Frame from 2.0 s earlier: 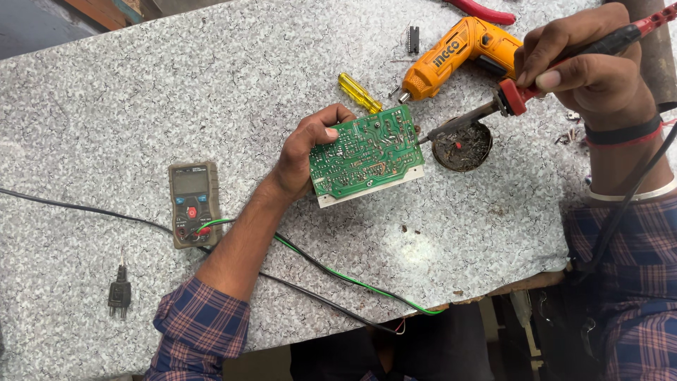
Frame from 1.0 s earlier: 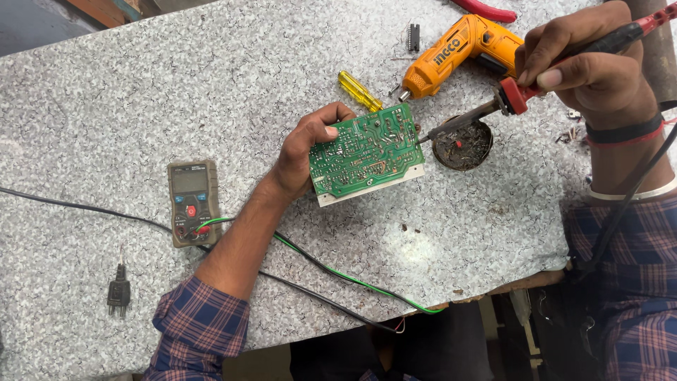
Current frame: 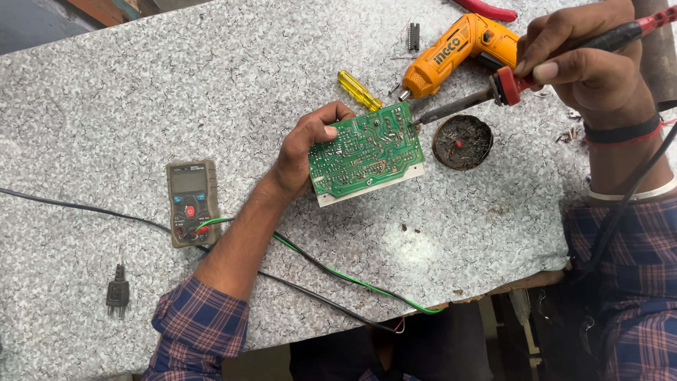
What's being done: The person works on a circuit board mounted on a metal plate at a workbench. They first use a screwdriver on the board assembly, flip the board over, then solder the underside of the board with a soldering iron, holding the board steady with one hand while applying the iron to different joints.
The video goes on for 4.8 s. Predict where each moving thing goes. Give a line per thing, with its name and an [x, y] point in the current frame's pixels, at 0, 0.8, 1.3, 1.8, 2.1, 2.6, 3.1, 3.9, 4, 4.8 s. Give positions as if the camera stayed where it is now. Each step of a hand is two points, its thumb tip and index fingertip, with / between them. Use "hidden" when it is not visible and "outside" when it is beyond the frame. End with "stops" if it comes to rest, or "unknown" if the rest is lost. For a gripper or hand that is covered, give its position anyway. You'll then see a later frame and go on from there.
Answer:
red and black soldering iron: [509, 86] [511, 96] [503, 92] [499, 96] stops
right hand: [550, 78]/[532, 70] [548, 85]/[533, 78] [540, 83]/[521, 75] [536, 83]/[520, 79] stops

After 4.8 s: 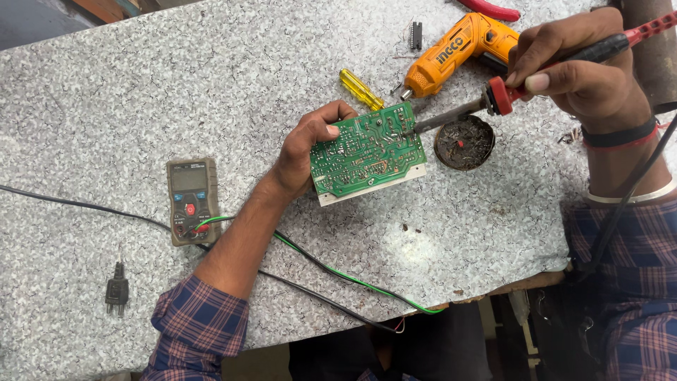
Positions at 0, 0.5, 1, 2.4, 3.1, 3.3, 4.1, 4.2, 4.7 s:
left hand: [332, 128]/[351, 131] [332, 128]/[350, 131] [332, 129]/[349, 131] [332, 128]/[350, 130] [321, 103]/[350, 127] stops

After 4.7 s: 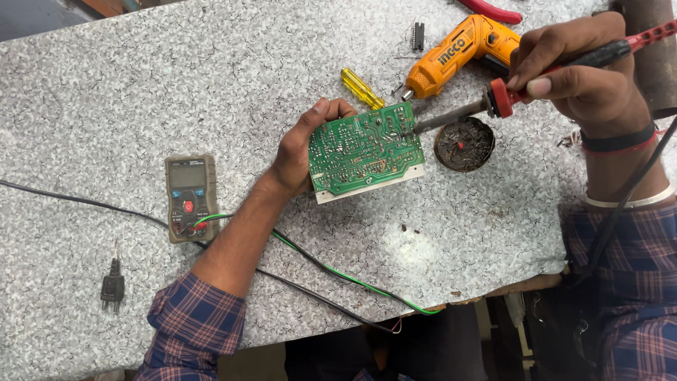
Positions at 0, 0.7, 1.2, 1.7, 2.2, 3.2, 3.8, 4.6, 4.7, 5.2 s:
red and black soldering iron: [502, 97] [505, 89] [506, 87] [510, 86] [507, 88] [508, 92] [509, 90] [511, 94] [514, 91] [521, 85]
left hand: [321, 98]/[353, 126] [332, 105]/[353, 125] stops
right hand: [538, 90]/[523, 83] [544, 84]/[527, 77] [546, 82]/[528, 74] [549, 83]/[532, 72] [546, 86]/[529, 74] [539, 90]/[531, 83] [546, 88]/[532, 80] [552, 86]/[536, 79] [555, 84]/[540, 76] [563, 82]/[547, 74]

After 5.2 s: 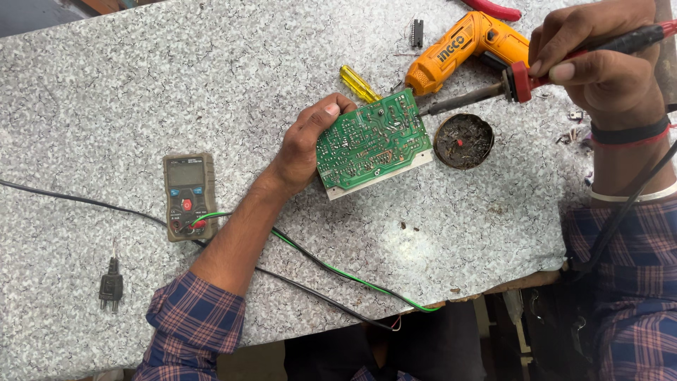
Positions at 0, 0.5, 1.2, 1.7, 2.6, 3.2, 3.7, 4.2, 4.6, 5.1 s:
red and black soldering iron: [520, 81] [520, 83] [519, 87] [519, 85] [515, 85] [517, 89] [517, 82] [533, 90] [524, 92] [521, 86]
right hand: [562, 79]/[546, 71] [565, 80]/[544, 71] [562, 78]/[547, 74] [564, 79]/[547, 74] [559, 77]/[544, 73] [560, 80]/[544, 75] [563, 78]/[545, 71] [583, 76]/[564, 78] [571, 82]/[556, 80] [565, 77]/[550, 71]

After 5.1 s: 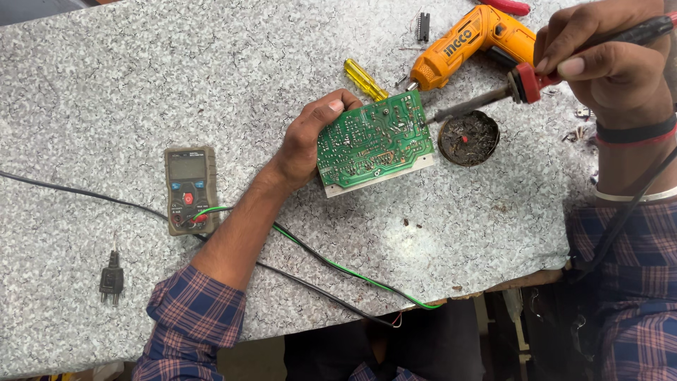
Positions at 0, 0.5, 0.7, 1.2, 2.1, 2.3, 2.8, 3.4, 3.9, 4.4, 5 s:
red and black soldering iron: [527, 83] [525, 83] [524, 81] [524, 76] [541, 63] [542, 61] [536, 58] [521, 75] [514, 75] stops
right hand: [573, 74]/[557, 67] [572, 76]/[551, 67] [569, 74]/[552, 65] [568, 67]/[553, 61] [593, 25]/[564, 53] [592, 20]/[559, 50] [585, 25]/[552, 46] [560, 62]/[544, 62] [555, 63]/[541, 67] [555, 66]/[543, 66] [552, 70]/[541, 65]

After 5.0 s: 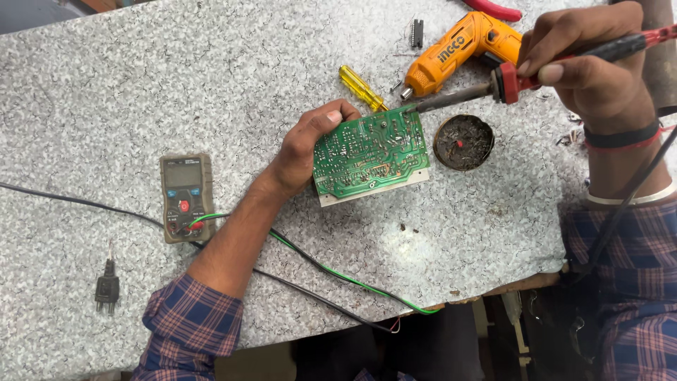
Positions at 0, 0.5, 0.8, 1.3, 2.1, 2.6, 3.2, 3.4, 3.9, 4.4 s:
red and black soldering iron: [508, 83] [507, 83] [505, 83] [504, 84] [504, 82] [505, 84] [513, 68] [517, 73] [517, 79] [511, 80]
right hand: [544, 75]/[533, 69] [545, 76]/[532, 71] [542, 76]/[531, 74] [539, 76]/[530, 70] [536, 78]/[529, 73] [541, 78]/[532, 74] [551, 57]/[534, 57] [564, 62]/[541, 58] [561, 68]/[540, 62] [554, 70]/[539, 64]

